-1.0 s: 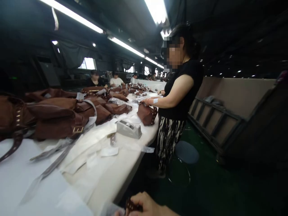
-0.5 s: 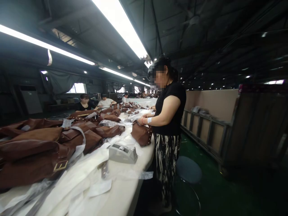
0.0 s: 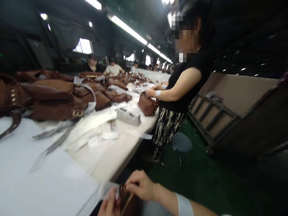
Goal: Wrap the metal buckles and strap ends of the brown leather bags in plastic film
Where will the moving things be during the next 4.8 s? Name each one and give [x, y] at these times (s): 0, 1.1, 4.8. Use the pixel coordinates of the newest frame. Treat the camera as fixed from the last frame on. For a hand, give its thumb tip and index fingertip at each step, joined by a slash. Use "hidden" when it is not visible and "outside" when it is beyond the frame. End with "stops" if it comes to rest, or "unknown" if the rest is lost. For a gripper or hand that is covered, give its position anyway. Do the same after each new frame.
brown leather bag with gold zipper: [127, 203] outside hidden
left hand: [116, 184]/[117, 187] [123, 189]/[122, 188] unknown
right hand: [126, 189]/[126, 195] [128, 190]/[128, 195] [144, 117]/[143, 118]

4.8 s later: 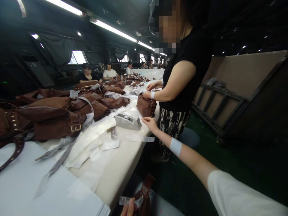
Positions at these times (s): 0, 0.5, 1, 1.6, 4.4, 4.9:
right hand: [142, 121]/[142, 121] [133, 117]/[135, 117] [143, 119]/[145, 121] [136, 199]/[140, 193] unknown

